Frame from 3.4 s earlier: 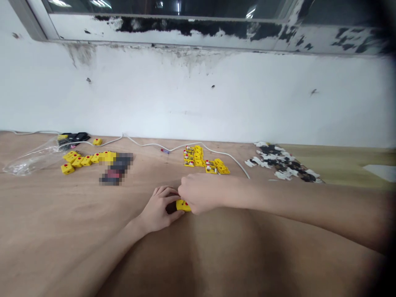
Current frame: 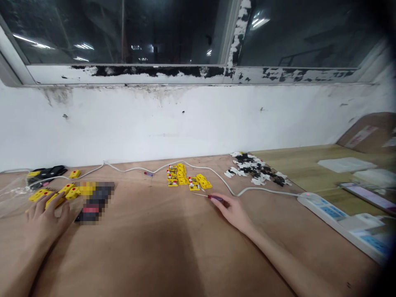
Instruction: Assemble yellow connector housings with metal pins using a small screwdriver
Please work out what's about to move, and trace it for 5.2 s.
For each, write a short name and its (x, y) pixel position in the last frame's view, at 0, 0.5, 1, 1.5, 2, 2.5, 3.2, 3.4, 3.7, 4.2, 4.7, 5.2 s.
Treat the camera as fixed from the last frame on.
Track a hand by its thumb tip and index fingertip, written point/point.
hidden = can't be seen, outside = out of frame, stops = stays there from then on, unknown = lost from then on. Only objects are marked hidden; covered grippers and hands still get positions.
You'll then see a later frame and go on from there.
small purple and red screwdriver: (213, 197) (209, 196) (189, 223) (204, 200) (223, 187) (208, 207) (211, 196) (205, 200) (202, 201) stops
yellow connector cover: (194, 185) (194, 186) (171, 221) (170, 209) (168, 210) (169, 210) (164, 199) (158, 197) (155, 196) (170, 211) (197, 265) (146, 205)
yellow connector base: (205, 185) (205, 185) (205, 185) (205, 185) (205, 184) (186, 213) (186, 216) (186, 216) (186, 216) (186, 216) (185, 216) (194, 211)
small white and red insert: hidden hidden (168, 219) (165, 207) (165, 208) (165, 208) (169, 217) stops
bunch of small metal pins and screws: hidden hidden (175, 222) (173, 208) (172, 209) (172, 209) (170, 203) stops
left hand: (68, 201)/(64, 191) (123, 211)/(130, 201) (164, 240)/(163, 212) (165, 216)/(165, 207) (166, 216)/(164, 208) (167, 216)/(166, 207) (156, 206)/(164, 200) (154, 203)/(157, 194) (155, 201)/(151, 196) (168, 219)/(169, 207) (192, 276)/(199, 255) (143, 210)/(145, 203)
right hand: (213, 199)/(209, 196) (209, 197)/(205, 195) (191, 227)/(185, 224) (206, 202)/(203, 199) (222, 186)/(221, 186) (208, 206)/(205, 208) (210, 197)/(209, 196) (206, 204)/(203, 202) (206, 205)/(202, 205) (206, 205)/(202, 205) (195, 223)/(185, 209) (200, 217)/(192, 207)

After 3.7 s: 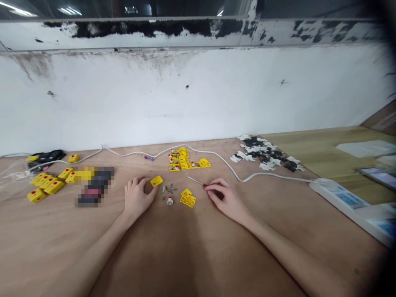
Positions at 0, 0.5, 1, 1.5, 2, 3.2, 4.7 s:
yellow connector cover: (157, 181) (172, 196) (199, 248) (147, 190) (144, 180) stops
yellow connector base: (188, 200) (188, 200) (187, 201) (197, 196) (192, 204) (187, 208) (170, 213)
small square yellow cap: (186, 193) (186, 193) (186, 193) (194, 189) (194, 193) (146, 190) (147, 188)
left hand: (156, 186)/(152, 181) (169, 203)/(170, 192) (192, 258)/(201, 239) (144, 194)/(146, 187) (141, 185)/(141, 176) (147, 193)/(145, 185) (174, 221)/(171, 210)
right hand: (209, 190)/(205, 190) (210, 190)/(204, 190) (197, 208)/(187, 194) (202, 202)/(194, 192) (201, 210)/(193, 204) (196, 213)/(185, 202) (167, 192)/(163, 191)

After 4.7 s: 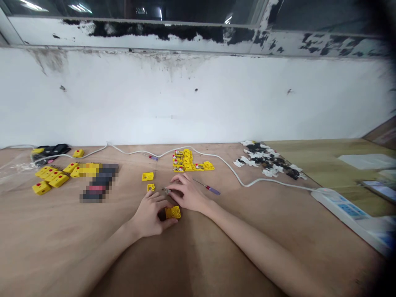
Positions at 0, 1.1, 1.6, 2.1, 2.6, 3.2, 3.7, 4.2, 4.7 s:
small purple and red screwdriver: (209, 188) (209, 188) (209, 188) (209, 188) (211, 188) (200, 161) (189, 169) (186, 172) (191, 175)
left hand: (178, 221)/(175, 210) (166, 196)/(162, 196) (162, 194)/(165, 195) (163, 198)/(166, 195) (173, 212)/(176, 207) (172, 213)/(176, 209) (172, 214)/(176, 208) (173, 213)/(175, 209) (174, 215)/(178, 210)
right hand: (172, 192)/(168, 191) (183, 183)/(177, 180) (184, 185)/(177, 184) (188, 183)/(181, 181) (214, 191)/(215, 187) (201, 161)/(205, 157) (190, 168)/(194, 165) (188, 170)/(192, 166) (193, 168)/(196, 165)

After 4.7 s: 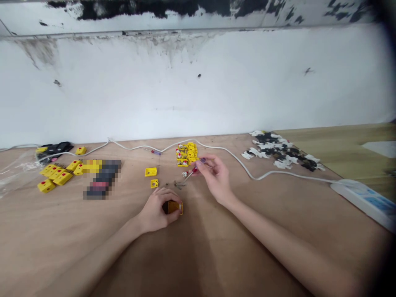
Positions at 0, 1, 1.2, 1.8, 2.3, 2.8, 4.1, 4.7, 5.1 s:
small purple and red screwdriver: (196, 169) (192, 183) (191, 184) (189, 188) (184, 194) (181, 201) (182, 190) (182, 198) (184, 194)
right hand: (197, 162)/(201, 159) (195, 177)/(195, 173) (194, 177)/(195, 173) (190, 187)/(189, 180) (184, 196)/(178, 193) (188, 200)/(169, 200) (182, 192)/(169, 181) (182, 196)/(166, 186) (183, 192)/(169, 182)

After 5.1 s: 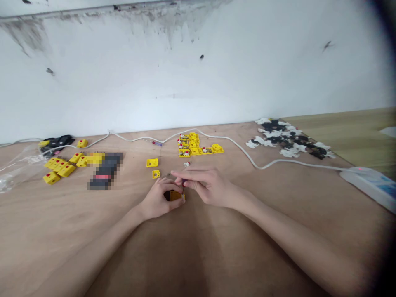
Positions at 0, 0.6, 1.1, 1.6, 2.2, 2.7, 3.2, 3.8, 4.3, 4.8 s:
small purple and red screwdriver: (185, 183) (185, 181) (185, 179) (183, 181) (183, 184) (182, 183) (184, 176) (187, 162) (189, 161) (206, 180)
left hand: (185, 201)/(184, 196) (185, 202)/(185, 195) (184, 202)/(184, 196) (184, 201)/(185, 195) (184, 201)/(184, 195) (185, 201)/(185, 196) (185, 202)/(184, 196) (171, 181)/(170, 176) (173, 184)/(175, 178) (187, 207)/(188, 193)
right hand: (185, 182)/(169, 171) (181, 183)/(169, 171) (185, 178)/(173, 174) (184, 180)/(171, 177) (181, 185)/(169, 182) (185, 180)/(173, 179) (177, 176)/(182, 177) (187, 158)/(188, 155) (189, 156)/(191, 152) (212, 172)/(211, 168)

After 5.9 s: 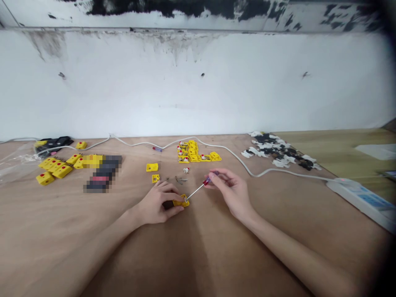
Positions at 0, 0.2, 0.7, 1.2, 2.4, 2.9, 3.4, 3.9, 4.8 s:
small purple and red screwdriver: (205, 183) (205, 183) (205, 183) (205, 184) (202, 183) (199, 185) (197, 186) (195, 187) (192, 183)
right hand: (211, 174)/(210, 172) (210, 174)/(209, 171) (209, 174)/(209, 172) (208, 178)/(209, 173) (202, 180)/(201, 172) (200, 183)/(197, 174) (198, 184)/(195, 176) (197, 190)/(189, 180) (192, 185)/(183, 175)

